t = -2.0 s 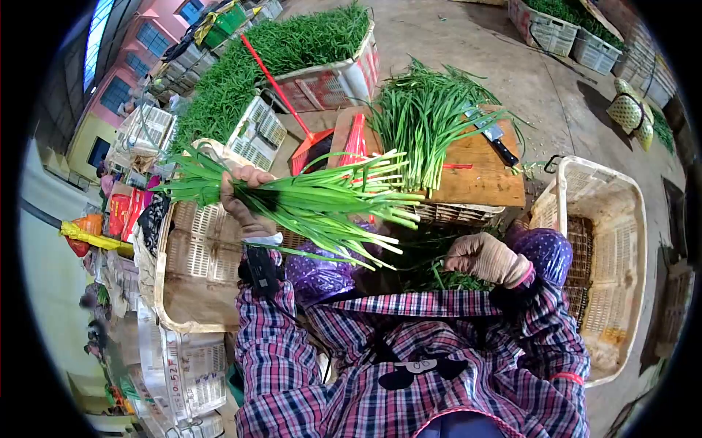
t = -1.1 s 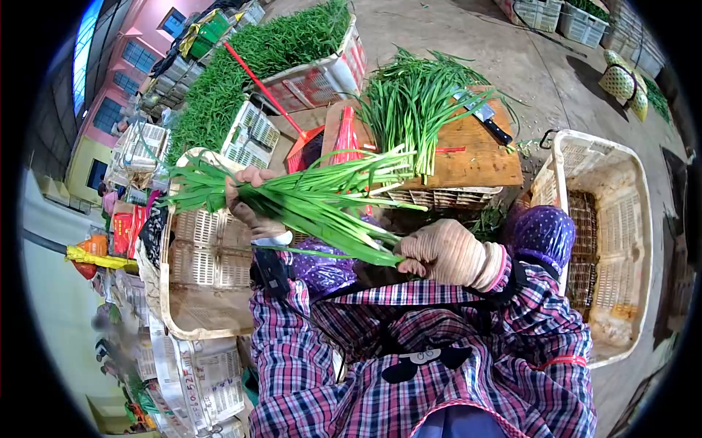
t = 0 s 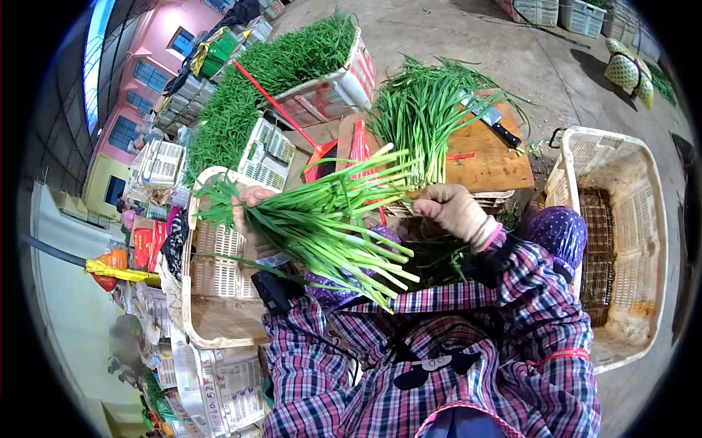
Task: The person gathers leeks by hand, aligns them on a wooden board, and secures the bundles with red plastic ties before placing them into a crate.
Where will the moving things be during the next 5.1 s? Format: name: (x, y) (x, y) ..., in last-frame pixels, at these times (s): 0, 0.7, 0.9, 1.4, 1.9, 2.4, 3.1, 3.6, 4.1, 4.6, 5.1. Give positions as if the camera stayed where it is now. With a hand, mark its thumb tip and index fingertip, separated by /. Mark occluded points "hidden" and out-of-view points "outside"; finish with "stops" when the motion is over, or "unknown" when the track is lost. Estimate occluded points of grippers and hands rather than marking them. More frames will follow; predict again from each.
bunch of green leeks: (307, 219) (314, 218) (311, 216) (304, 214) (307, 216) (318, 208) (320, 212) (303, 219) (298, 207) (301, 216) (313, 215)
left hand: (241, 197)/(248, 199) (249, 192)/(256, 196) (249, 191)/(256, 195) (248, 196)/(257, 192) (238, 194)/(246, 196) (248, 166)/(261, 174) (252, 165)/(265, 175) (234, 180)/(247, 192) (258, 165)/(274, 180) (241, 174)/(255, 187) (250, 170)/(266, 183)
right hand: (416, 204)/(419, 207) (376, 205)/(368, 195) (405, 205)/(399, 219) (515, 240)/(507, 250) (451, 243)/(445, 216) (418, 210)/(408, 197) (430, 218)/(429, 189) (491, 246)/(490, 233) (420, 231)/(422, 229) (473, 229)/(469, 206) (414, 206)/(416, 202)

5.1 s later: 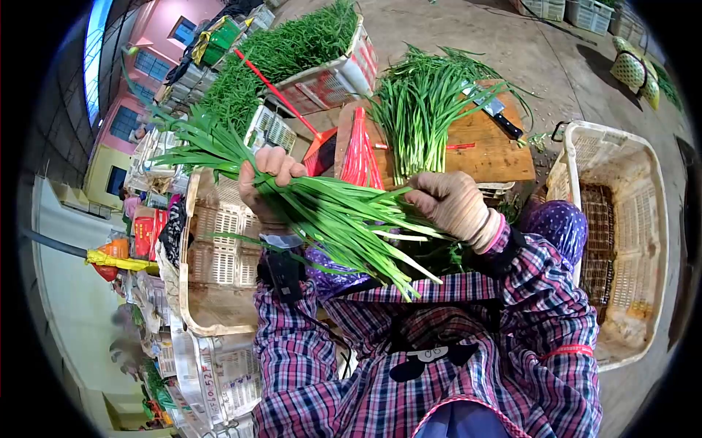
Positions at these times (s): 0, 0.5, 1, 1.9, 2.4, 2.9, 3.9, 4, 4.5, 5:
bunch of green leeks: (307, 203) (287, 184) (379, 110) (494, 147) (465, 147) stops
left hand: (244, 157)/(261, 170) (229, 142)/(243, 145) (363, 45)/(368, 54) (395, 175)/(406, 178) (444, 165)/(468, 171) (449, 163)/(485, 168) (450, 171)/(483, 181) (452, 175)/(478, 183) (452, 174)/(478, 184) (445, 172)/(481, 183)
right hand: (409, 195)/(412, 190) (494, 218)/(493, 171) (385, 209)/(426, 125) (499, 119)/(486, 122) (484, 120)/(475, 132) (535, 211)/(525, 217) (512, 195)/(511, 192) (500, 188)/(502, 187) (483, 194)/(487, 201) (468, 208)/(481, 223)

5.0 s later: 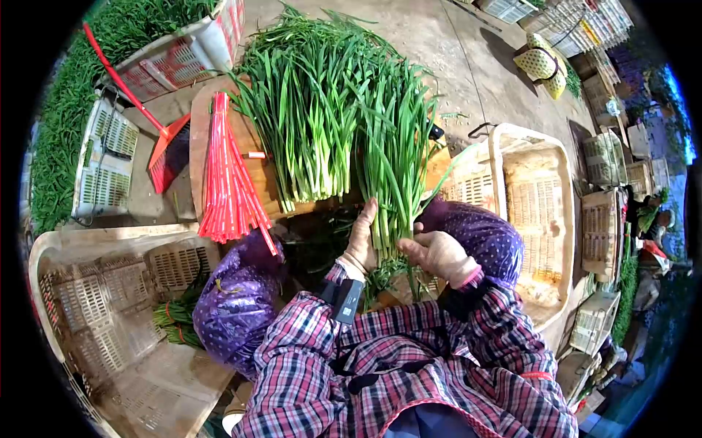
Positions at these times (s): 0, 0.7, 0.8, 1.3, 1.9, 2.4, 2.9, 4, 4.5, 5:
bunch of green leeks: (392, 159) (398, 145) (396, 147) (394, 153) (398, 157) (407, 176) (331, 192) (403, 280) (416, 328) (401, 304)
left hand: (368, 194)/(409, 202) (372, 204)/(388, 203) (372, 203)/(388, 203) (379, 214)/(394, 217) (386, 219)/(391, 222) (358, 276)/(353, 273) (295, 376)/(284, 341) (338, 382)/(332, 340) (337, 376)/(332, 339) (332, 350)/(331, 313)
right hand: (403, 240)/(412, 248) (385, 212)/(394, 206) (385, 213)/(393, 206) (384, 201)/(385, 204) (479, 305)/(468, 303) (472, 315)/(463, 296) (501, 293)/(492, 277) (509, 262)/(518, 244) (490, 307)/(493, 295) (463, 320)/(467, 305)

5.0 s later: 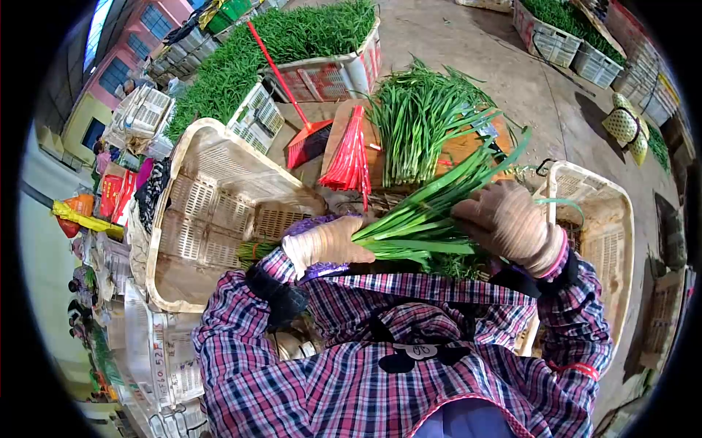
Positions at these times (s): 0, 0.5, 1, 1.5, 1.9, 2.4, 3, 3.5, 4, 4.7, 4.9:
bunch of green leeks: (428, 217) (463, 209) (468, 202) (455, 204) (436, 218) (396, 207) (400, 216) (415, 202) (446, 191) (445, 204) (445, 205)
left hand: (371, 257)/(384, 234) (396, 260)/(410, 233) (402, 249)/(414, 232) (405, 247)/(411, 221) (374, 251)/(379, 224) (341, 279)/(344, 251) (344, 278)/(345, 251) (328, 241)/(352, 196) (348, 222)/(377, 176) (367, 219)/(397, 175) (368, 219)/(399, 175)
right hand: (464, 224)/(468, 214) (420, 237)/(425, 229) (416, 245)/(420, 237) (426, 241)/(434, 238) (513, 136)/(509, 122) (494, 10)/(489, 1) (512, 150)/(508, 139) (550, 160)/(542, 151) (515, 181)/(513, 171) (465, 215)/(463, 204) (450, 213)/(450, 204)

